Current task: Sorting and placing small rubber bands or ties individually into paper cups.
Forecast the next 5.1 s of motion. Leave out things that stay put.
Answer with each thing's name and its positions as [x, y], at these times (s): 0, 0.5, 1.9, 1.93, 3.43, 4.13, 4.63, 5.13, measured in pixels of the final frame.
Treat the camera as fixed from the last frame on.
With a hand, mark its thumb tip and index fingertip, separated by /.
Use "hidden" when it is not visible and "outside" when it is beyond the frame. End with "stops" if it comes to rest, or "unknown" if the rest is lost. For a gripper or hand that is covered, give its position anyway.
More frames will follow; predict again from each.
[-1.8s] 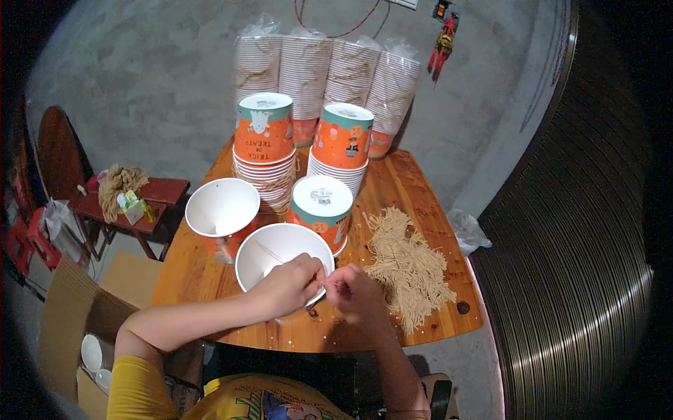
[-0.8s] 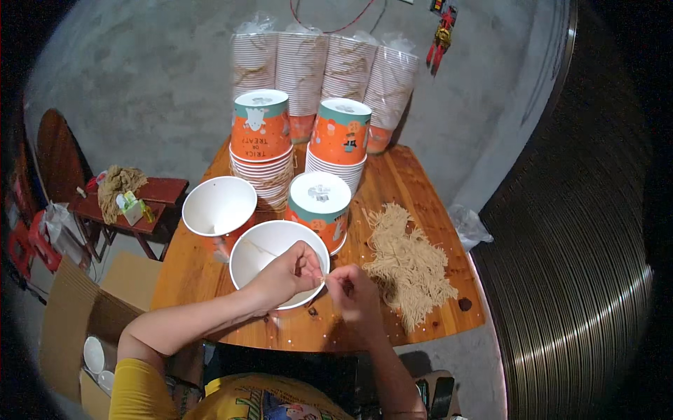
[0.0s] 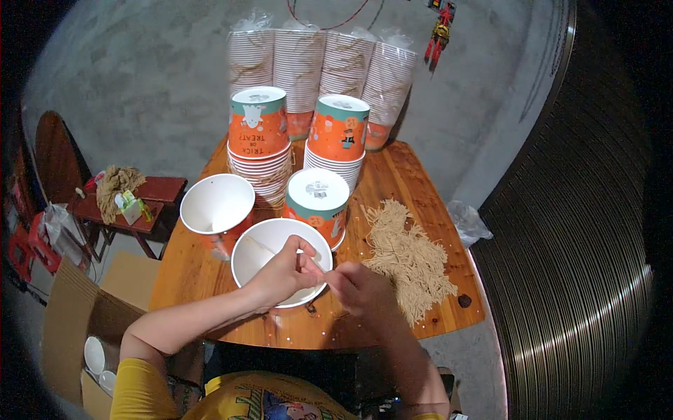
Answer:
orange Halloween paper bucket: [279, 258] [280, 259] [285, 260] [285, 260] [287, 257] [292, 257] [302, 264] [285, 273]
piece of tan twine: [324, 275] [326, 278] [327, 281] [327, 281] [322, 278] [311, 269] [322, 258] [306, 259]
left hand: [321, 277]/[312, 257] [321, 279]/[315, 260] [321, 283]/[319, 269] [320, 284]/[318, 271] [312, 284]/[312, 271] [312, 293]/[311, 284] [314, 309]/[304, 292] [304, 309]/[299, 308]
right hand: [336, 283]/[329, 277] [333, 274]/[331, 280] [336, 277]/[333, 281] [337, 277]/[333, 281] [331, 295]/[336, 291] [327, 302]/[330, 298] [340, 297]/[338, 280] [330, 293]/[333, 281]

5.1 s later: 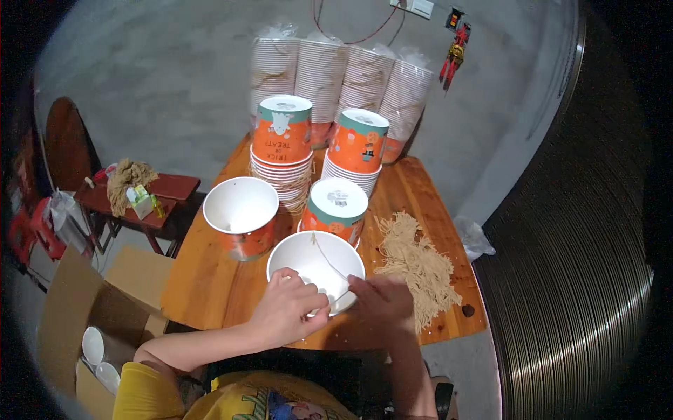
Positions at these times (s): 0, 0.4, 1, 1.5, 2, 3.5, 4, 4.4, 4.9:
orange Halloween paper bucket: [314, 272] [283, 319] [289, 91] [284, 125] stops
orange Halloween paper bucket: [242, 214] [242, 214] [243, 212] [247, 230] [280, 259] stops
piece of tan twine: hidden hidden hidden hidden [366, 295] [333, 310] [298, 320] [289, 326] [289, 322]
left hand: [324, 309]/[320, 308] [310, 267]/[304, 262] [220, 227]/[218, 206] [216, 259]/[218, 254] [241, 292]/[248, 287] [320, 323]/[328, 326] [284, 327]/[276, 321] [281, 328]/[280, 322] [284, 322]/[279, 318]
right hand: [350, 295]/[353, 284] [352, 292]/[345, 286] [320, 116]/[315, 121] [331, 176]/[326, 175] [379, 284]/[379, 281] [357, 303]/[358, 297] [314, 319]/[312, 307] [293, 326]/[293, 326] [289, 326]/[292, 323]

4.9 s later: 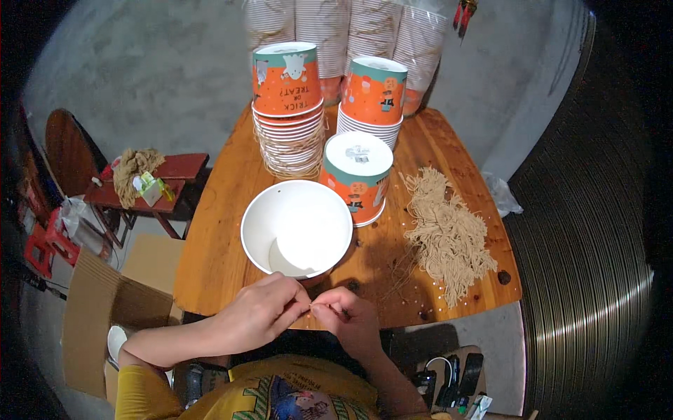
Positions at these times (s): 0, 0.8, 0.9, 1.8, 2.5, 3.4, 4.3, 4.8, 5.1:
piece of tan twine: [311, 307] [322, 279] [321, 279] [332, 259] [341, 247] [341, 272] [341, 262] stops
left hand: [304, 308]/[298, 303] [300, 282]/[304, 267] [296, 283]/[306, 265] [321, 251]/[317, 246] [330, 255]/[333, 256] [346, 259]/[347, 264] [331, 263]/[336, 245] [327, 265]/[328, 254] [331, 259]/[326, 254]
right hand: [312, 310]/[314, 306] [322, 283]/[329, 281] [319, 284]/[327, 279] [328, 265]/[332, 260] [349, 276]/[348, 268] [334, 284]/[346, 278] [336, 262]/[343, 260] stops

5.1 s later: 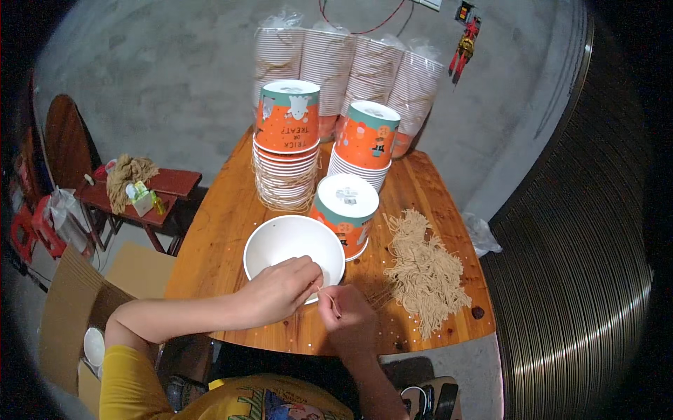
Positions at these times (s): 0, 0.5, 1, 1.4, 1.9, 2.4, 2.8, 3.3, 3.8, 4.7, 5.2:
orange Halloween paper bucket: [293, 256] [294, 257] [294, 257] [296, 257] [291, 258] [290, 258] [294, 257] [299, 256] [308, 256] [315, 256] [319, 272]
left hand: [316, 290]/[312, 285] [313, 289]/[309, 287] [317, 292]/[317, 282] [324, 292]/[324, 274] [321, 293]/[319, 273] [319, 295]/[322, 275] [310, 294]/[312, 288] [313, 292]/[310, 289] [312, 283]/[304, 282] [316, 282]/[306, 283] [305, 299]/[292, 298]
right hand: [324, 296]/[328, 295] [323, 297]/[327, 296] [327, 297]/[331, 297] [330, 297]/[335, 292] [328, 295]/[327, 294] [331, 290]/[332, 292] [331, 290]/[331, 290] [333, 295]/[332, 293] [333, 301]/[336, 300] [326, 302]/[330, 298] [336, 283]/[339, 278]

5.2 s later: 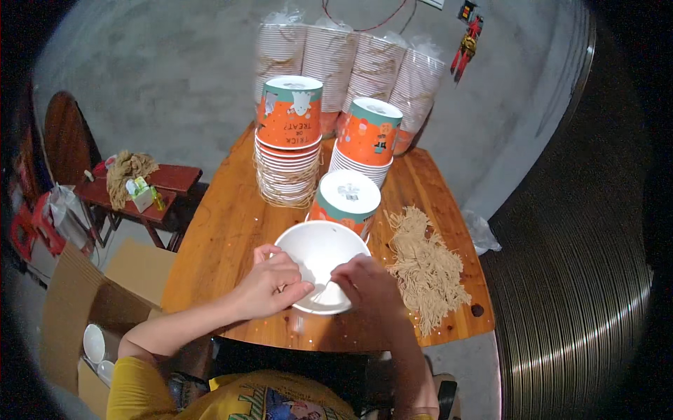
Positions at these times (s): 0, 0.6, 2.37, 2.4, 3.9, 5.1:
orange Halloween paper bucket: [321, 267] [312, 263] [285, 251] [286, 251] [284, 249] [291, 251]
piece of tan twine: [325, 287] [307, 271] [338, 262] [339, 263] [321, 267] [328, 268]
left hand: [306, 294]/[294, 293] [298, 280]/[291, 282] [321, 269]/[324, 278] [320, 268]/[322, 277] [304, 275]/[308, 268] [320, 269]/[322, 268]
right hand: [337, 278]/[341, 273] [314, 268]/[319, 265] [364, 259]/[366, 256] [366, 258]/[368, 256] [319, 288]/[329, 286] [331, 281]/[336, 276]

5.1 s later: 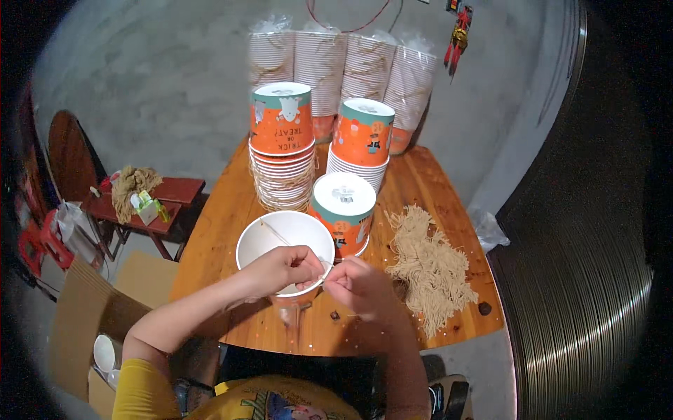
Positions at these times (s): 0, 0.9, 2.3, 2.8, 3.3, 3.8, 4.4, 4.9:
orange Halloween paper bucket: [286, 256] [290, 257] [301, 259] stops
piece of tan twine: [324, 272] [332, 273] [337, 280] [333, 275] [334, 275] [333, 272] [333, 271] [337, 278]
left hand: [316, 274]/[318, 273] [326, 278]/[326, 277] [329, 285]/[335, 269] [326, 282]/[338, 261] [329, 286]/[328, 277] [330, 280]/[325, 276] [331, 283]/[327, 272] [330, 284]/[328, 268]
right hand: [327, 285]/[332, 280] [332, 285]/[336, 277] [338, 285]/[342, 280] [334, 282]/[340, 282] [338, 286]/[342, 285] [337, 286]/[342, 285] stops

